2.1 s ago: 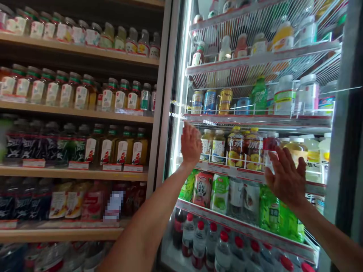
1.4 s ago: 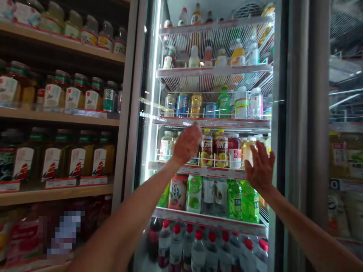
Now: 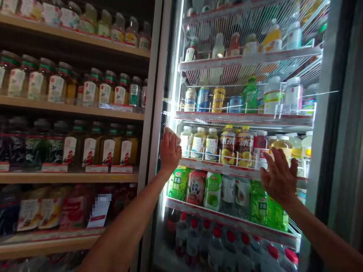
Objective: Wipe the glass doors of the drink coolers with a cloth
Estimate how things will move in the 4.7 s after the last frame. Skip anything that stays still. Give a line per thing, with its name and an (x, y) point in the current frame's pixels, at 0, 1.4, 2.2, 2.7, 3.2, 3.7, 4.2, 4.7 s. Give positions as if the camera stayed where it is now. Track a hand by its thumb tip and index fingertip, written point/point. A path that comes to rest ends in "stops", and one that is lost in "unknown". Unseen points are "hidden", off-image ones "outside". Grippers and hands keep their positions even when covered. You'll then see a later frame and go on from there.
small beige cloth: (172, 139) (226, 161) (214, 169) (210, 178) (192, 168) (173, 158) (210, 132) (207, 142)
left hand: (184, 149)/(183, 136) (224, 174)/(227, 157) (209, 177)/(216, 167) (205, 187)/(213, 178) (198, 180)/(201, 169) (185, 171)/(183, 159) (217, 144)/(219, 129) (207, 157)/(211, 143)
right hand: (261, 168)/(265, 152) (267, 171)/(271, 156) (266, 171)/(270, 156) (267, 174)/(273, 159) (268, 180)/(272, 165) (269, 182)/(272, 166) (270, 183)/(275, 168) (267, 183)/(271, 168)

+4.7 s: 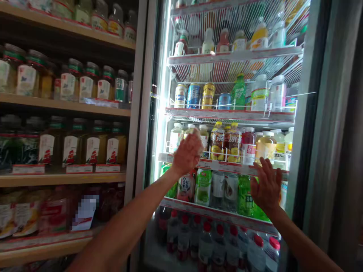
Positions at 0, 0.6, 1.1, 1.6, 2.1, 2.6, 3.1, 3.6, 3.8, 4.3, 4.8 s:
small beige cloth: (194, 139) (165, 161) (154, 157) (155, 155) (171, 150) (189, 131) (200, 141) (226, 147) (267, 142) (267, 159) (212, 180)
left hand: (195, 153)/(198, 139) (172, 177)/(173, 165) (165, 165)/(158, 153) (167, 167)/(161, 154) (176, 158)/(173, 144) (202, 144)/(198, 129) (182, 153)/(175, 138) unknown
right hand: (251, 177)/(254, 163) (251, 176)/(253, 162) (252, 177)/(255, 163) (250, 176)/(252, 162) (252, 177)/(253, 163) (257, 177)/(262, 162) (193, 146)/(192, 132) (233, 148)/(226, 135) (269, 147)/(262, 131) (256, 164)/(258, 148) (209, 185)/(202, 173)

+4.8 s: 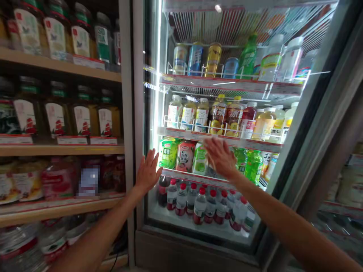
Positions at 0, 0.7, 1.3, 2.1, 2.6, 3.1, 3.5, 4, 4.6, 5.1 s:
small beige cloth: (212, 151) (153, 147) (205, 180) (274, 162) (241, 152) (177, 169) (168, 153) (205, 122) (248, 76) (239, 57)
left hand: (162, 166)/(160, 152) (145, 177)/(141, 163) (182, 188)/(182, 173) (207, 188)/(210, 173) (182, 181)/(183, 167) (154, 189)/(154, 174) unknown
right hand: (209, 156)/(203, 144) (159, 157)/(148, 145) (207, 190)/(195, 184) (264, 174)/(273, 161) (234, 167)/(237, 153) (180, 178)/(172, 167) (171, 167)/(161, 156) (195, 137)/(195, 122) (246, 82)/(253, 61) (234, 66)/(239, 43)

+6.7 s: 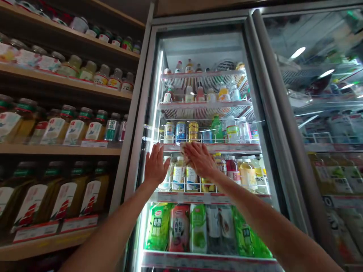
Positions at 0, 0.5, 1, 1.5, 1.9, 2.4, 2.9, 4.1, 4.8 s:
small beige cloth: (188, 152) (215, 157) (218, 161) (202, 170) (200, 178) (198, 164) (222, 166) (181, 155) (185, 150)
left hand: (168, 158)/(164, 147) (180, 161)/(173, 149) (176, 167)/(172, 154) (170, 178)/(167, 165) (172, 180)/(167, 166) (191, 169)/(189, 158) (225, 169)/(214, 153) (181, 167)/(186, 155) (190, 160)/(192, 147)
right hand: (193, 158)/(188, 146) (218, 161)/(213, 148) (222, 168)/(217, 154) (206, 177)/(199, 163) (205, 185)/(198, 171) (198, 172)/(203, 155) (240, 170)/(243, 155) (239, 172)/(237, 157) (241, 170)/(241, 157)

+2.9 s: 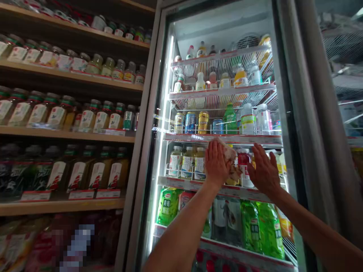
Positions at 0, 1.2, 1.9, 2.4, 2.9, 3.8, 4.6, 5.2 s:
small beige cloth: (227, 158) (185, 145) (189, 140) (198, 140) (195, 153) (196, 155) (195, 146) (213, 155)
left hand: (230, 161)/(219, 143) (184, 156)/(189, 144) (193, 150)/(195, 137) (199, 150)/(203, 137) (191, 163)/(196, 151) (190, 166)/(194, 154) (198, 157)/(201, 146) (207, 165)/(216, 157)
right hand: (248, 163)/(252, 147) (246, 165)/(246, 149) (248, 163)/(250, 149) (250, 164)/(252, 150) (247, 164)/(249, 150) (249, 164)/(250, 150) (249, 165)/(252, 149) (251, 170)/(252, 154)

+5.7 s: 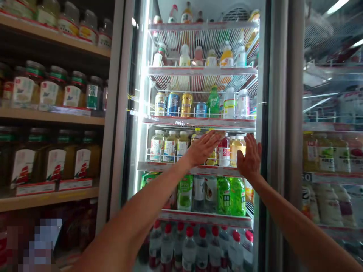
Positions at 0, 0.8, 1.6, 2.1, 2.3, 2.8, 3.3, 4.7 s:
small beige cloth: hidden hidden hidden hidden hidden (165, 130) (136, 128) (134, 116)
left hand: (209, 147)/(218, 140) (250, 169)/(268, 168) (243, 186)/(262, 184) (220, 199)/(235, 196) (198, 162)/(211, 155) (167, 149)/(174, 137) (149, 142)/(149, 129) (145, 127)/(143, 115)
right hand: (238, 150)/(245, 136) (287, 167)/(299, 151) (283, 187)/(288, 169) (255, 195)/(256, 178) (243, 192)/(242, 176) (224, 189)/(220, 174) (215, 180)/(212, 166) (211, 177)/(209, 164)

